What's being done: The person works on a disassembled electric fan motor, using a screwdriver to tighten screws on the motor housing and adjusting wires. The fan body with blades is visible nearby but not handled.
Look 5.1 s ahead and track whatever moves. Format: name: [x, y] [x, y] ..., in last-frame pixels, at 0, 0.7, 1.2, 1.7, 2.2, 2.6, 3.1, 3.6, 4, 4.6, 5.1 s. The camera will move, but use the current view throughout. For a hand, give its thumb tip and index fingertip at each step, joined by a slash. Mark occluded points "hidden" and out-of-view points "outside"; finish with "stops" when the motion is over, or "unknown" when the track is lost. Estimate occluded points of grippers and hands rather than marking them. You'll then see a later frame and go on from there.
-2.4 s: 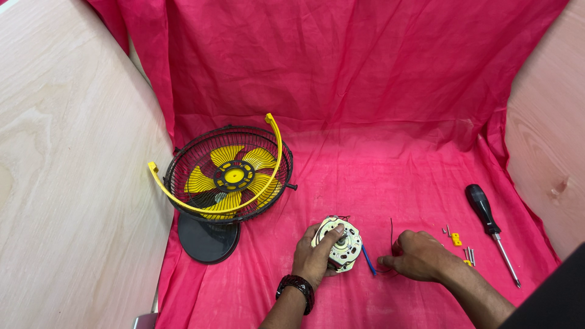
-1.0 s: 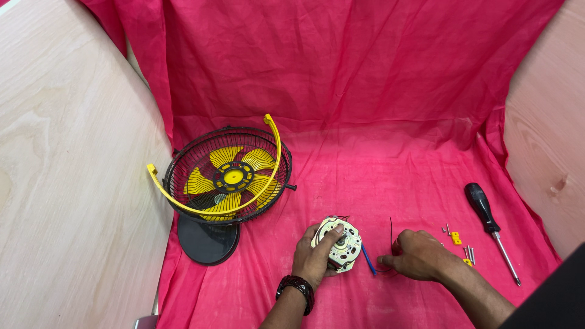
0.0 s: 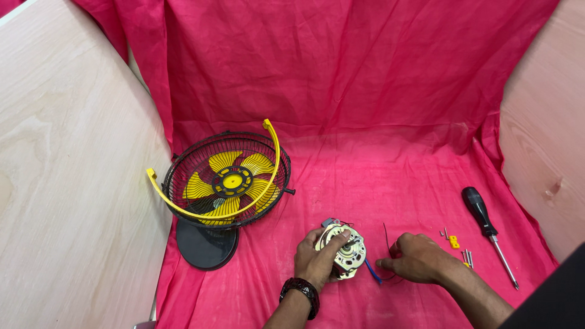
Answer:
metal fan motor with wires: [343, 250] [361, 174] [370, 174] [354, 193] [334, 209] [333, 212] [339, 219] stops
long silver screw: [467, 257] [467, 257] [467, 257] [467, 257] [467, 257] [467, 257] [467, 257] [467, 257] [465, 252] [462, 245] [428, 257]
left hand: [347, 231]/[332, 231] [330, 153]/[360, 161] [353, 158]/[369, 161] [347, 185]/[351, 185] [325, 199]/[331, 200] [324, 204]/[326, 206] [336, 207]/[326, 212] [332, 208]/[320, 215] stops
right hand: [380, 263]/[396, 257] [377, 205]/[386, 162] [375, 206]/[382, 157] [385, 216]/[390, 182] [408, 230]/[410, 219] [396, 244]/[399, 235] [416, 236]/[417, 232] [482, 234]/[479, 228] [468, 249]/[470, 247] [461, 236]/[465, 239] [439, 239]/[438, 236]

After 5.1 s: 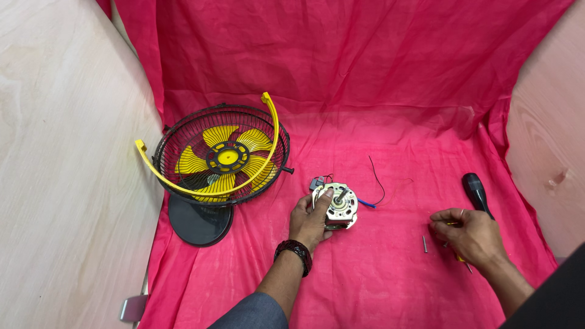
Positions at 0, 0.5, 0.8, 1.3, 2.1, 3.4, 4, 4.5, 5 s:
long silver screw: [425, 244] [419, 238] hidden hidden [406, 214] [393, 210] [353, 218] hidden hidden
left hand: [331, 192]/[319, 196] [332, 191]/[320, 195] [331, 191]/[320, 196] [333, 190]/[322, 195] [334, 192]/[315, 204] [350, 225]/[326, 193] [349, 227]/[331, 192] [350, 229]/[331, 192] [349, 225]/[325, 185]
right hand: [438, 227]/[437, 224] [418, 242]/[420, 234] [412, 243]/[421, 234] [429, 231]/[430, 233] [411, 219]/[410, 213] [406, 214]/[401, 210] [365, 219]/[359, 218] [368, 210]/[365, 215] [365, 219]/[359, 220]

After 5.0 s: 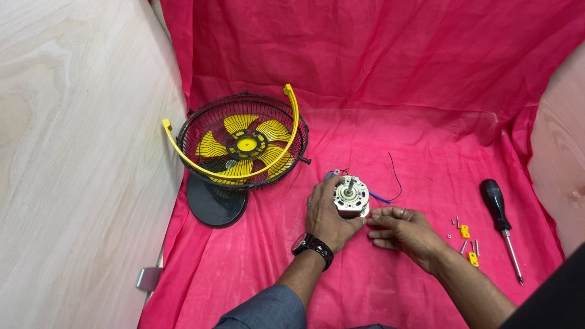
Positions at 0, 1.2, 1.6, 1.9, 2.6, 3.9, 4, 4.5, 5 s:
metal fan motor with wires: [350, 196] [350, 195] [352, 188] [361, 180] [389, 173] [347, 189] [345, 192] stops
left hand: [364, 218]/[342, 177] [354, 221]/[340, 170] [366, 206]/[335, 170] [380, 198]/[339, 170] [411, 200]/[362, 130] [363, 195]/[338, 175] [361, 198]/[337, 177] [360, 207]/[347, 179] [364, 207]/[348, 175]
right hand: [379, 215]/[373, 216] [381, 216]/[375, 217] [380, 212]/[374, 211] [400, 181]/[378, 192] [413, 167]/[381, 168] [428, 197]/[412, 203] [425, 202]/[411, 207] [420, 217]/[409, 219] [437, 220]/[430, 221]

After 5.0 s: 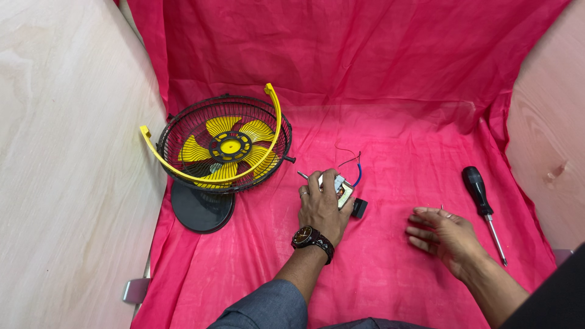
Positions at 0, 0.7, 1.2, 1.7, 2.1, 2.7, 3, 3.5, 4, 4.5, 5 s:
metal fan motor with wires: [336, 190] [337, 189] [337, 189] [336, 189] [337, 189] [338, 190] [338, 191] [341, 194] [338, 199] stops
small silver nut: [434, 224] [434, 224] [434, 224] [432, 223] hidden hidden hidden hidden hidden hidden [352, 189]
left hand: [351, 203]/[334, 173] [353, 203]/[336, 172] [353, 202]/[335, 171] [353, 203]/[335, 172] [353, 204]/[336, 172] [349, 206]/[335, 170] [345, 211]/[334, 172] [358, 210]/[333, 174] [352, 215]/[330, 180] stops
right hand: [423, 211]/[417, 213] [493, 214]/[498, 208] [446, 222]/[450, 216] [436, 228]/[440, 222] [437, 227]/[440, 225] [394, 203]/[392, 201] [376, 207]/[370, 200] [386, 209]/[380, 205] [385, 211]/[382, 205] [377, 202]/[372, 199] [356, 191]/[355, 190]

